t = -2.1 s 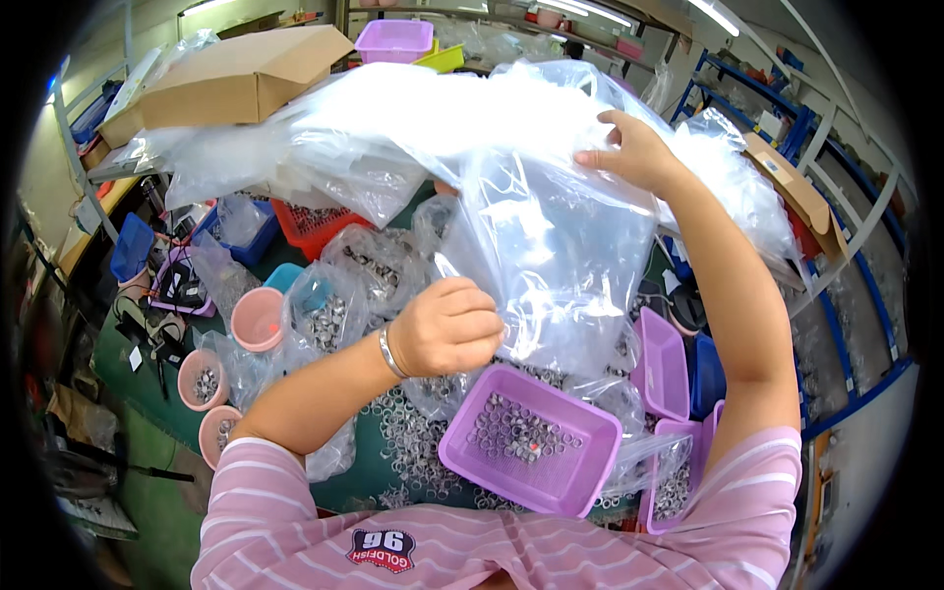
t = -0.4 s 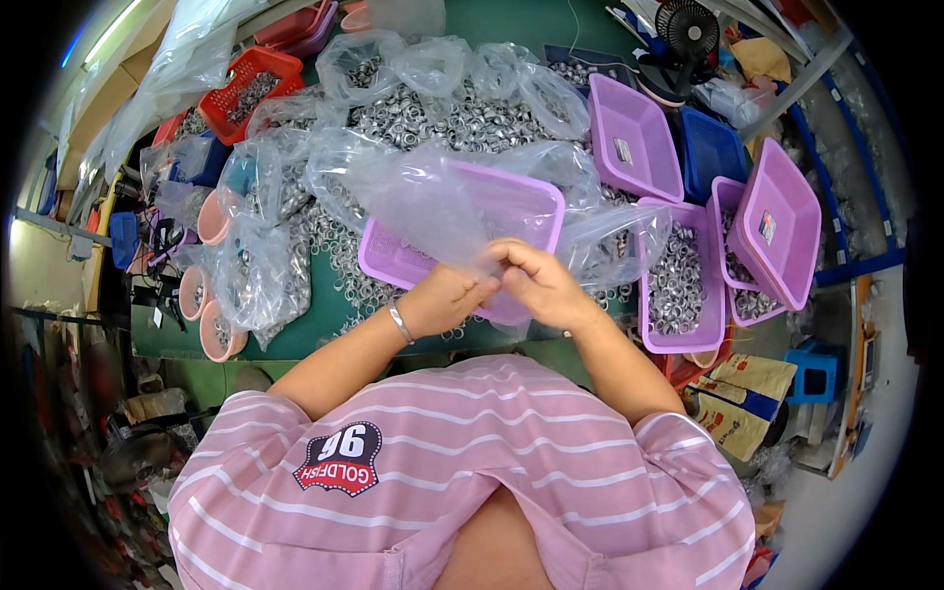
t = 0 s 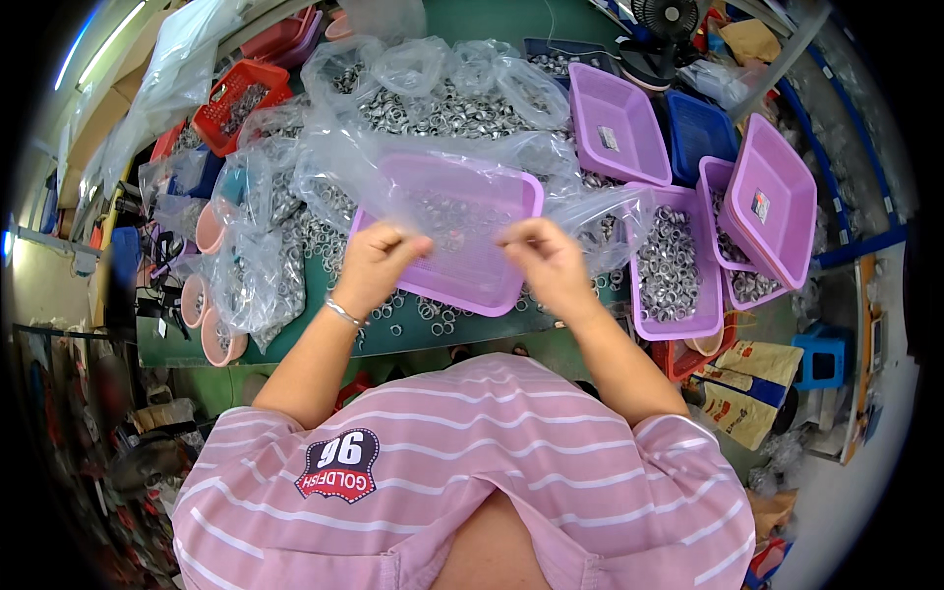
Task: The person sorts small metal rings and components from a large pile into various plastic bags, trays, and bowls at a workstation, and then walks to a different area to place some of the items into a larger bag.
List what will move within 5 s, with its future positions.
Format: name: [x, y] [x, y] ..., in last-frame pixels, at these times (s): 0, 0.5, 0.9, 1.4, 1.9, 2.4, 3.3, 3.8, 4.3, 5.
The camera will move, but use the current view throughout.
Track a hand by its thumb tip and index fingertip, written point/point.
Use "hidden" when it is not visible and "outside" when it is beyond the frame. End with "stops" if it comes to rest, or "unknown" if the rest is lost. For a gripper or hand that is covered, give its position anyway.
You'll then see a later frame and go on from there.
clear plastic bag: [428, 199] [434, 189] [497, 147] [502, 204] [465, 247] [451, 257] [238, 227] [273, 217] [460, 158] [431, 181]
purple plastic basket: [450, 233] [450, 233] [450, 233] [450, 233] [450, 233] [450, 233] [442, 233] [482, 187] [554, 71] [459, 125]
left hand: [422, 238]/[425, 251] [352, 207]/[355, 199] [503, 229]/[498, 196] [414, 195]/[417, 185] [382, 227]/[407, 218] [388, 256]/[384, 221] [204, 260]/[226, 254] [231, 232]/[256, 229] [411, 156]/[432, 160] [392, 189]/[414, 193]
right hand: [501, 247]/[506, 242] [541, 269]/[562, 238] [506, 227]/[539, 161] [564, 224]/[560, 219] [572, 232]/[553, 235] [553, 189]/[519, 198] [526, 258]/[511, 257] [590, 214]/[583, 195] [646, 131]/[689, 68] [524, 210]/[541, 104]

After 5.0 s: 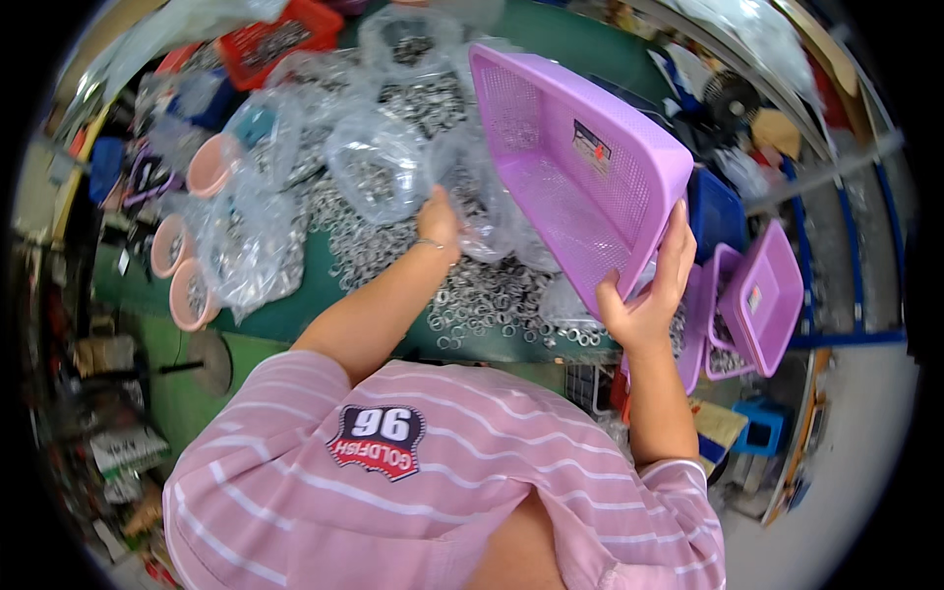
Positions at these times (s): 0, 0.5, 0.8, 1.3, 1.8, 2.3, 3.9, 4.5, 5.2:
clear plastic bag: [475, 192] [455, 196] [457, 196] [463, 208] [457, 205] [446, 210] [650, 157] [660, 174] [662, 179]
purple plastic basket: [578, 174] [788, 288] [775, 294] [766, 286] [766, 286] [766, 286] hidden hidden hidden
purple plastic basket: [654, 183] [654, 183] [654, 183] [654, 183] [654, 183] [660, 177] [768, 292] stops
left hand: [434, 187]/[451, 197] [420, 193]/[434, 197] [419, 193]/[431, 198] [441, 225]/[443, 222] [410, 204]/[423, 194] [400, 198]/[412, 191] [679, 87]/[682, 95] [648, 147]/[635, 123] [533, 210]/[532, 196]
right hand: [616, 279]/[677, 203] [778, 355]/[777, 341] [772, 328]/[756, 329] [622, 239]/[626, 220] [568, 172]/[561, 169] [650, 219]/[657, 214] [716, 160]/[713, 159] [671, 209]/[688, 197] [613, 197]/[613, 194]

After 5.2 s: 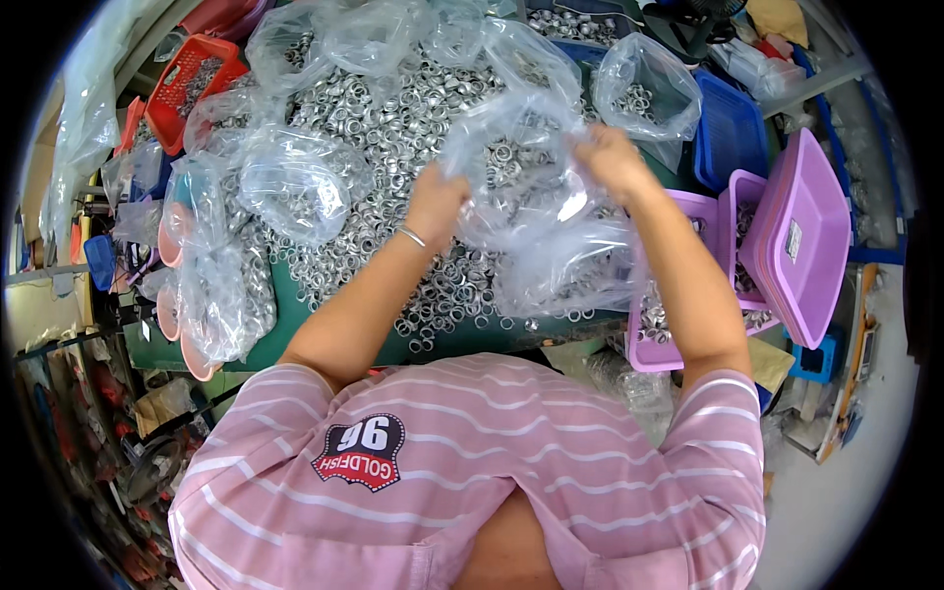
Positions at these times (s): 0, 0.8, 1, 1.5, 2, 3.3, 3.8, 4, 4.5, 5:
clear plastic bag: [646, 94] [646, 94] [646, 94] [646, 94] [634, 57] [627, 80] stops
clear bag of metal rings: [516, 165] [401, 160] [409, 167] [518, 97] [555, 122] [660, 140] [683, 142] stops
clear bag of metal rings: [568, 268] [568, 268] [568, 268] [568, 268] [568, 268] [568, 268] [573, 271] [570, 274] [538, 259] [589, 229]
left hand: [469, 185]/[468, 166] [293, 168]/[306, 123] [303, 170]/[315, 136] [411, 53]/[443, 17] [474, 93]/[499, 43] [623, 126]/[606, 120] [527, 282]/[530, 223] [531, 268]/[525, 253] [483, 203]/[485, 195] [538, 159]/[533, 171]
right hand: [570, 141]/[575, 135] [615, 145]/[629, 148] [605, 140]/[614, 144] [558, 146]/[553, 139] [646, 76]/[640, 70] [713, 152]/[719, 137] [692, 148]/[701, 154] [666, 191]/[689, 180] [600, 289]/[593, 285] [697, 244]/[682, 249]

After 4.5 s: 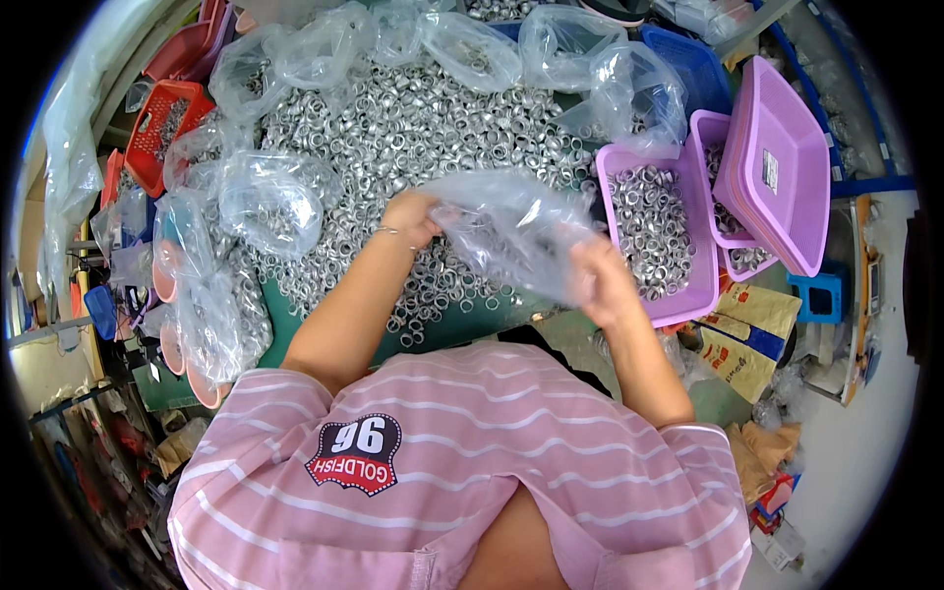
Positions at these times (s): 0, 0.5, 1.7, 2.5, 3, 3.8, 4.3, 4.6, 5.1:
clear bag of metal rings: [509, 233] [551, 192] [544, 194] [533, 204] [579, 125] [564, 109] stops
clear bag of metal rings: [472, 50] [472, 50] outside [457, 11] stops
handful of small metal pieces: [319, 351] [319, 351] [319, 351] [319, 351] [319, 351] [319, 351] [336, 345] [327, 335] [298, 353]
left hand: [450, 190]/[451, 183] [487, 133]/[487, 147] outside [492, 123]/[486, 117] [520, 73]/[489, 39] [301, 361]/[288, 358] [344, 332]/[332, 330] [338, 330]/[331, 332] [288, 338]/[294, 343]
right hand: [574, 250]/[566, 248] [666, 188]/[651, 196] [625, 229]/[616, 230] [597, 231]/[599, 223] [649, 177]/[658, 162] [416, 303]/[405, 295] [387, 321]/[380, 317] [369, 329]/[363, 327] [356, 336]/[351, 334]

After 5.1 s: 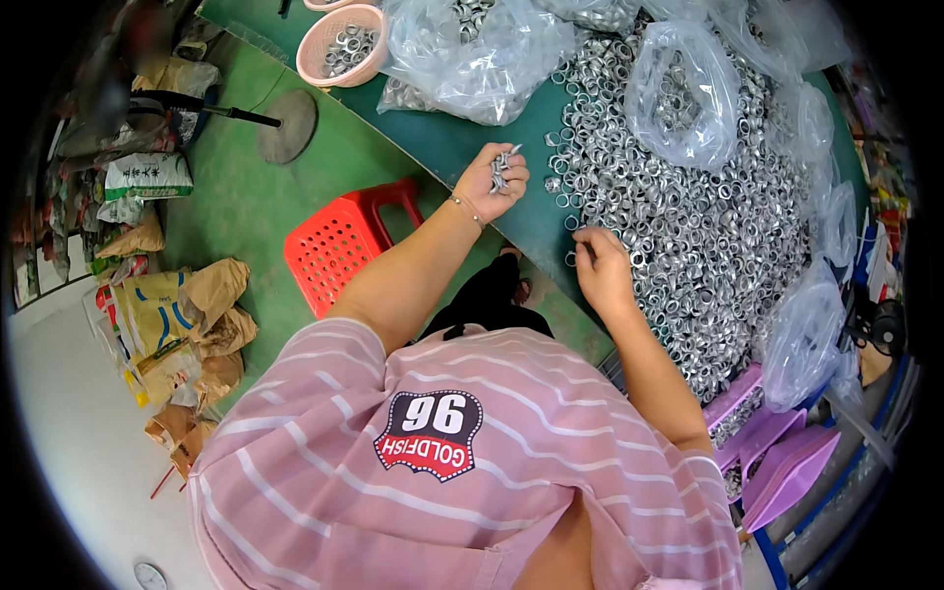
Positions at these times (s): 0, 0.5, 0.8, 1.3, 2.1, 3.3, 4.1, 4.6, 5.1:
handful of small metal pieces: [500, 171] [471, 180] [463, 168] [480, 169] [488, 179] [498, 195] [490, 168] [551, 196] [572, 249]
left hand: [508, 147]/[507, 159] [475, 157]/[481, 163] [470, 143]/[475, 150] [494, 142]/[496, 156] [505, 184]/[505, 186] [512, 197]/[508, 193] [493, 130]/[517, 143] [588, 201]/[587, 198] [390, 94]/[387, 97]
right hand: [583, 245]/[581, 238] [552, 194]/[562, 181] [562, 186]/[562, 183] [613, 202]/[618, 199] [667, 219]/[670, 213] [563, 220]/[573, 214] [652, 183]/[663, 174] [588, 188]/[559, 161] [596, 205]/[579, 232]

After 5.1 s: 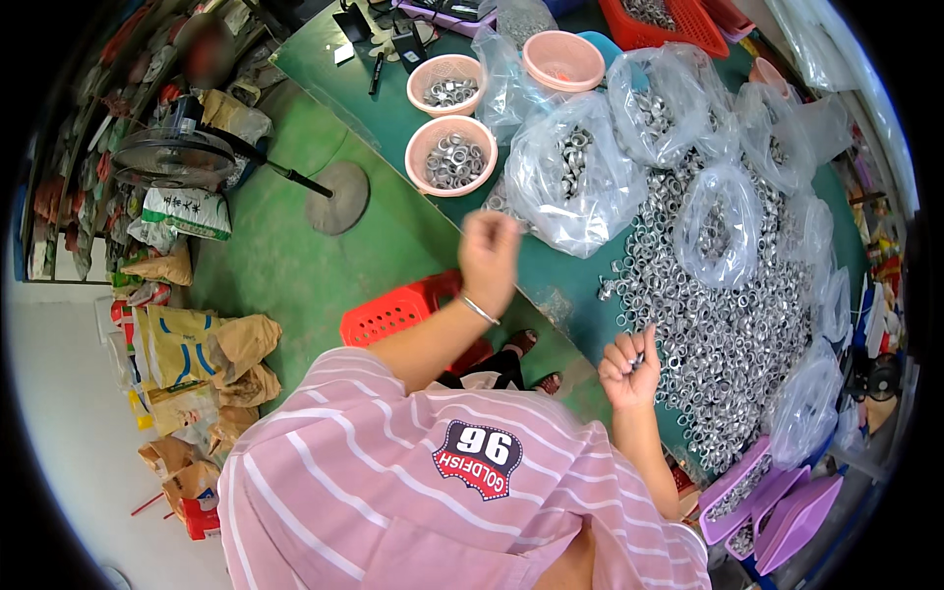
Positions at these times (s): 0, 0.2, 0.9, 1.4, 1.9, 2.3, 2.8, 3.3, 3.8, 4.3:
handful of small metal pieces: [636, 361] [636, 380] [668, 413] [665, 417] [622, 371] [613, 350] [615, 371] [629, 471] [612, 549] [604, 578]
crumpled clear plastic bag: [506, 86] [506, 86] [512, 85] [460, 49] [483, 152] [558, 208] [606, 241] [727, 313] [784, 331] [781, 402]
left hand: [510, 225]/[504, 225] [443, 188]/[442, 201] [483, 137]/[475, 119] [456, 77]/[454, 74] [432, 135]/[462, 133] [468, 161]/[484, 162] [559, 159]/[566, 169] [704, 268]/[700, 262] [745, 323]/[736, 317] [724, 472]/[724, 455]
right hand: [654, 327]/[643, 349] [652, 348]/[641, 361] [692, 390]/[680, 399] [687, 391]/[676, 395] [634, 341]/[621, 349] [628, 328]/[612, 332] [633, 349]/[612, 362] [652, 460]/[639, 454] [632, 547]/[627, 541] [619, 577]/[617, 574]

